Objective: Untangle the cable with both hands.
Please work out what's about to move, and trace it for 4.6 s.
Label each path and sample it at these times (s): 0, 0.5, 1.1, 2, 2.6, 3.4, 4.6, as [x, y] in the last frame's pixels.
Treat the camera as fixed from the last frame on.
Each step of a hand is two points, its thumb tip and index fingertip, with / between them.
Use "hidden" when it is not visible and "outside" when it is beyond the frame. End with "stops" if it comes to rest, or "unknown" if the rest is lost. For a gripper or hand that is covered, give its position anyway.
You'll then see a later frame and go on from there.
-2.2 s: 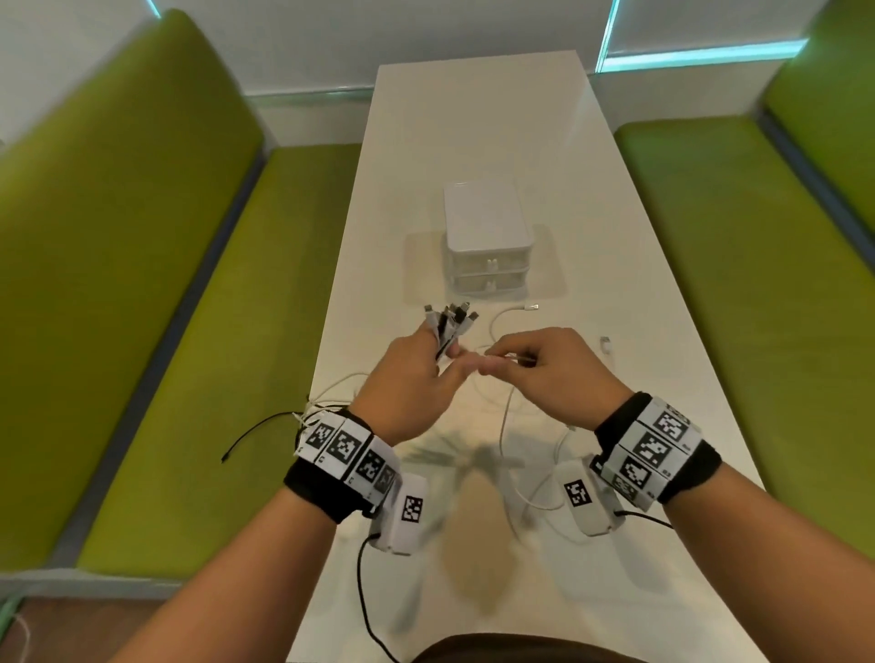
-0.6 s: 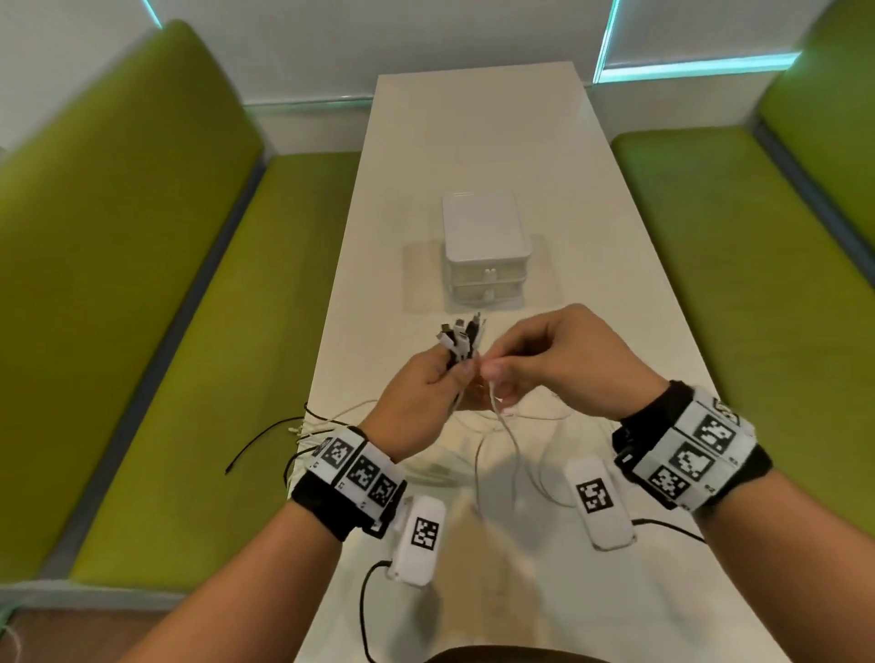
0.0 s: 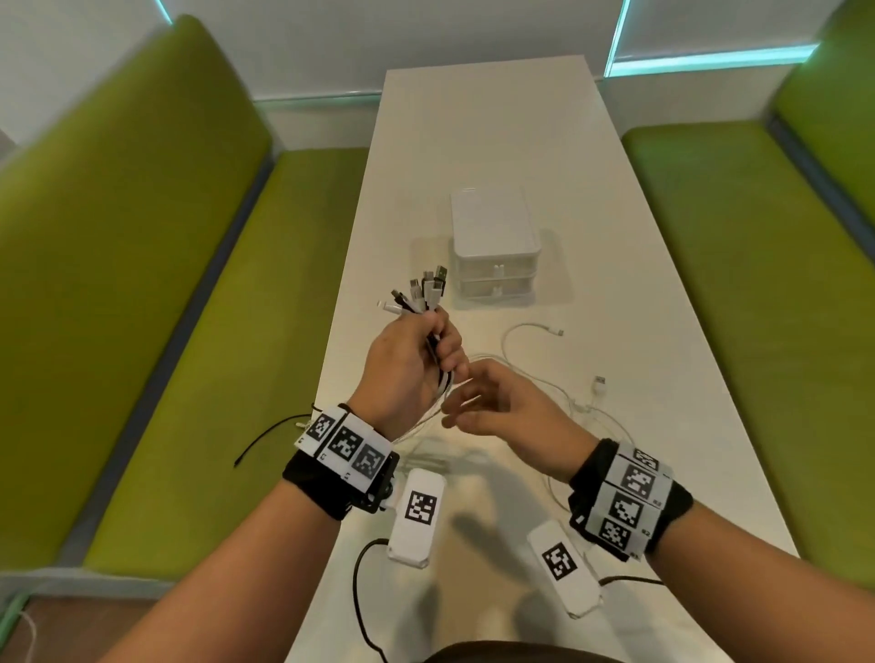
bundle of black and white cables: [435, 342] [417, 343] [444, 352] [374, 333] [405, 334] [284, 333] [405, 345]
left hand: [437, 322]/[437, 335] [417, 307]/[419, 326] [461, 371]/[454, 376] [393, 354]/[375, 351] [414, 354]/[404, 346] [300, 352]/[289, 359] [407, 298]/[422, 316]
right hand: [456, 421]/[453, 387] [449, 396]/[455, 405] [473, 373]/[479, 384] [519, 345]/[521, 369] [506, 352]/[498, 368] [513, 414]/[524, 411] [437, 422]/[435, 410]

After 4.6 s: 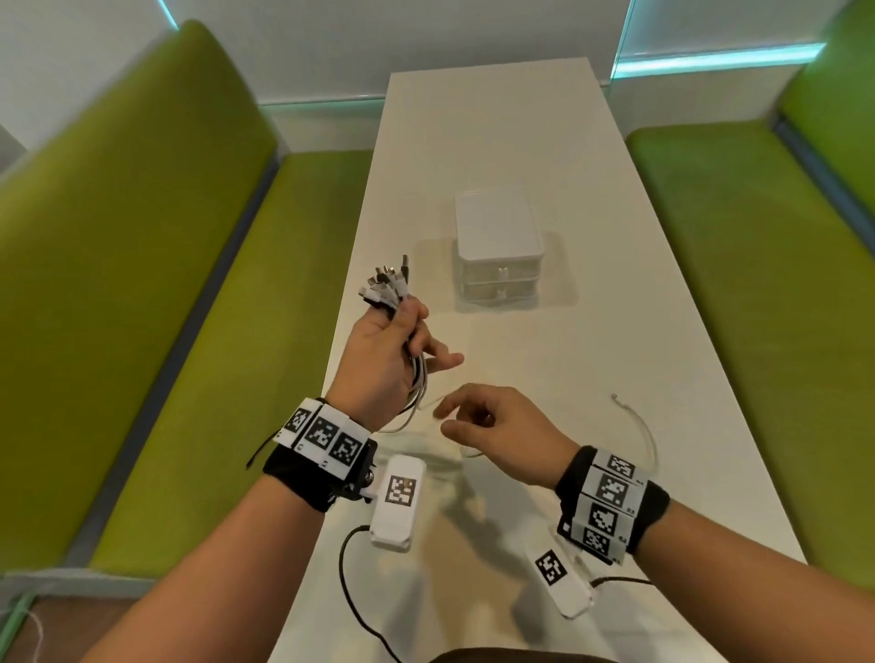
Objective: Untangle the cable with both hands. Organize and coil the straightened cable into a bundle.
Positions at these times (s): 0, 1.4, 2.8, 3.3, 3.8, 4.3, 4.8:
bundle of black and white cables: [409, 349] [366, 286] [469, 350] [460, 348] [464, 374] [511, 370] [498, 351]
left hand: [411, 302]/[426, 320] [378, 279]/[385, 304] [491, 249]/[481, 282] [414, 208]/[411, 250] [401, 308]/[384, 293] [509, 412]/[495, 365] [437, 327]/[438, 295]
right hand: [441, 426]/[439, 413] [498, 393]/[520, 415] [417, 395]/[417, 385] [468, 372]/[496, 412] [507, 394]/[545, 411] [492, 373]/[514, 391] [508, 404]/[544, 420]

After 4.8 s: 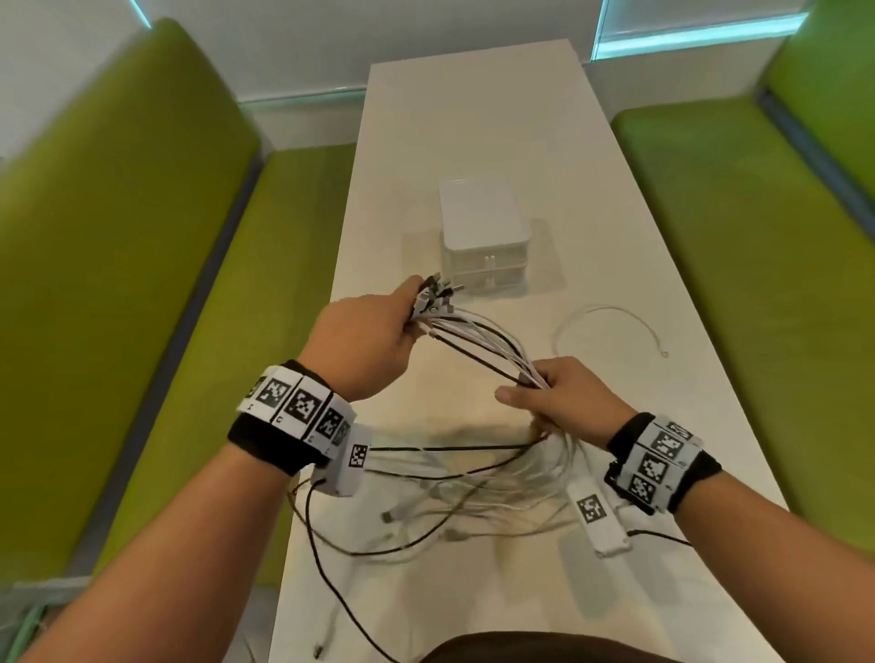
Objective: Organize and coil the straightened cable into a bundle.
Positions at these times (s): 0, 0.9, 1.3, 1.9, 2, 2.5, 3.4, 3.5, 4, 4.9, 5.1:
bundle of black and white cables: [485, 339] [480, 353] [512, 338] [490, 333] [494, 330] [577, 308] [565, 346] [584, 333] [539, 348] [476, 371] [463, 377]
left hand: [423, 318]/[423, 286] [466, 371]/[447, 319] [479, 333]/[481, 305] [396, 300]/[386, 291] [399, 308]/[388, 300] [483, 346]/[481, 322] [468, 352]/[461, 344] [488, 358]/[480, 349] [510, 361]/[513, 339] [440, 281]/[427, 315] [385, 269]/[384, 308]
right hand: [498, 392]/[535, 406] [527, 349]/[542, 377] [506, 364]/[545, 389] [541, 375]/[581, 391] [552, 365]/[591, 388] [647, 287]/[698, 280] [683, 344]/[685, 341] [704, 325]/[719, 324] [538, 377]/[513, 320] [446, 419]/[441, 355] [448, 409]/[493, 424]

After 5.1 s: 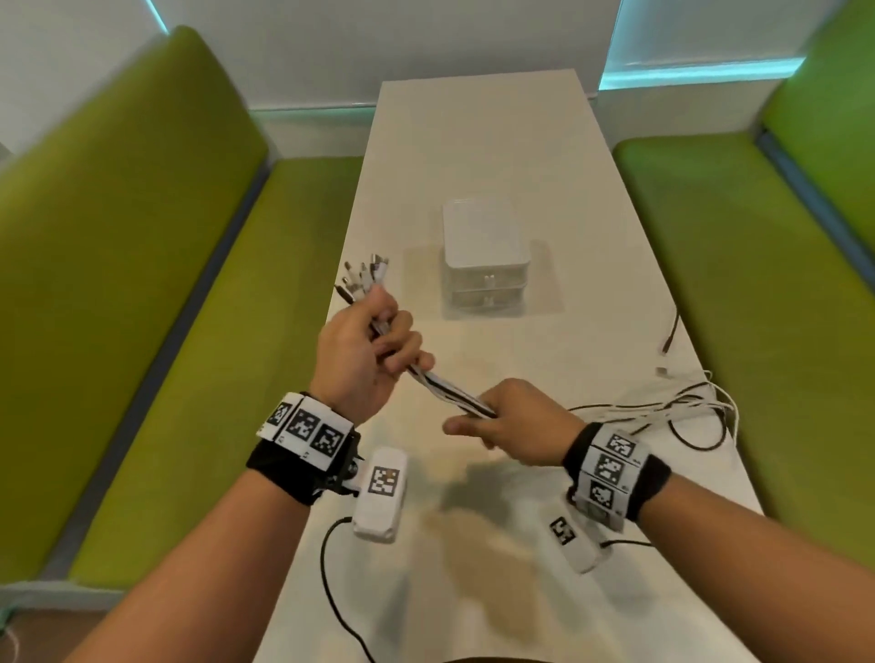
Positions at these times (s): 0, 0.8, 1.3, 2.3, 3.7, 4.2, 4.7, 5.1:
bundle of black and white cables: [458, 396] [582, 365] [549, 370] [515, 400] [449, 391] [461, 368] [457, 379] [444, 367]
left hand: [387, 285]/[383, 324] [442, 311]/[433, 345] [405, 311]/[397, 337] [411, 308]/[419, 330] [474, 408]/[461, 402] [490, 397]/[474, 403] [470, 358]/[494, 358] [433, 326]/[494, 326]
right hand: [442, 427]/[485, 445] [770, 347]/[756, 352] [700, 354]/[696, 344] [623, 388]/[604, 337] [453, 366]/[476, 349] [492, 338]/[473, 332] [488, 348]/[497, 352] [475, 366]/[458, 351]

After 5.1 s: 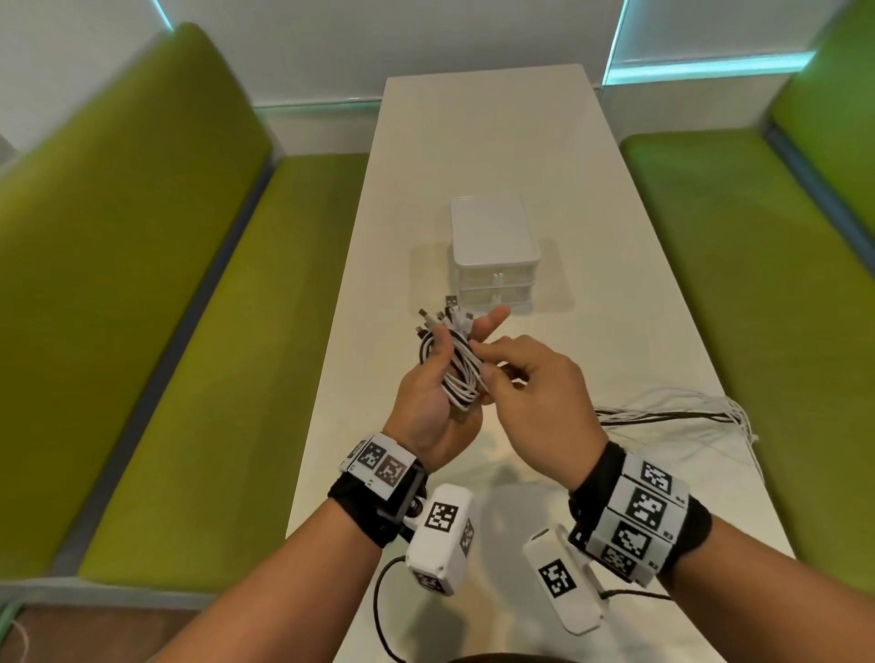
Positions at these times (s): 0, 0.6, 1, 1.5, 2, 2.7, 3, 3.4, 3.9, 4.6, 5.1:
bundle of black and white cables: [455, 366] [466, 367] [463, 369] [440, 391] [467, 398] [466, 385] [463, 382] [467, 383] [465, 366] [460, 367] [369, 348]
left hand: [444, 325]/[505, 326] [448, 325]/[512, 326] [456, 325]/[475, 358] [408, 283]/[419, 319] [484, 369]/[496, 386] [477, 352]/[492, 390] [451, 337]/[494, 358] [449, 339]/[501, 346] [443, 320]/[485, 338] [454, 319]/[483, 350] [370, 296]/[377, 311]
right hand: [486, 365]/[469, 351] [459, 384]/[470, 426] [448, 393]/[457, 381] [485, 443]/[501, 435] [480, 363]/[476, 374] [492, 334]/[499, 334] [494, 351]/[485, 334] [494, 359]/[503, 371] [472, 372]/[464, 405] [447, 404]/[451, 383] [574, 456]/[612, 466]

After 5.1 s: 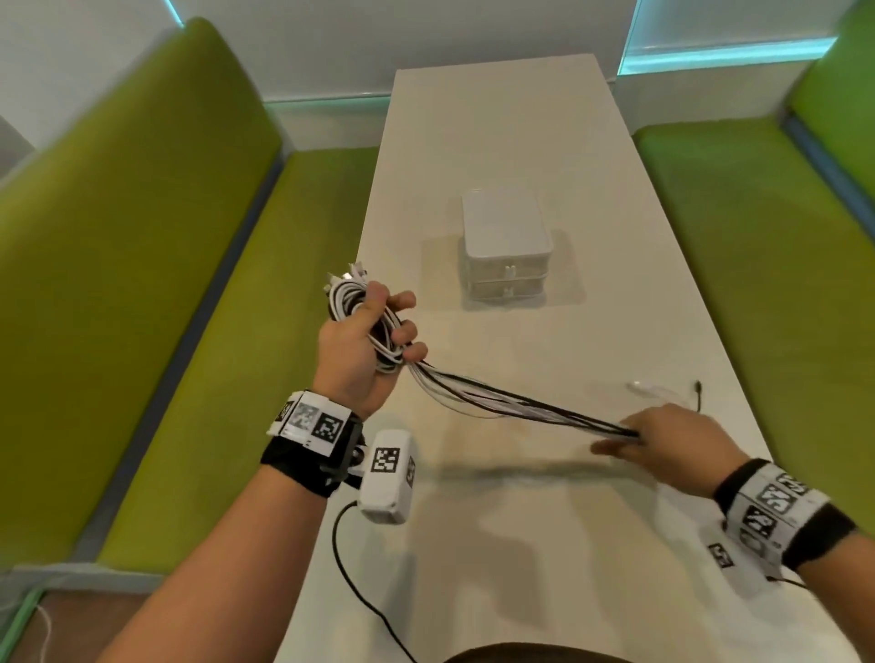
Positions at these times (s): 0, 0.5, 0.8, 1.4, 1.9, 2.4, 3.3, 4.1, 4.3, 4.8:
bundle of black and white cables: [383, 339] [440, 364] [460, 342] [442, 340] [493, 399] [481, 394] [472, 367] [429, 335] [426, 325] [475, 390]
left hand: [385, 286]/[392, 302] [450, 305]/[453, 319] [465, 286]/[487, 312] [485, 312]/[462, 330] [529, 422]/[524, 408] [497, 374]/[528, 395] [458, 334]/[503, 337] [444, 304]/[458, 313] [446, 295]/[448, 307] [513, 367]/[506, 388]
right hand: [588, 448]/[626, 459] [640, 434]/[638, 369] [471, 428]/[477, 414] [466, 459]/[477, 448] [480, 373]/[477, 369] [509, 349]/[506, 330] [498, 343]/[498, 347] [466, 406]/[475, 421] [477, 428]/[505, 443] [482, 427]/[465, 430]

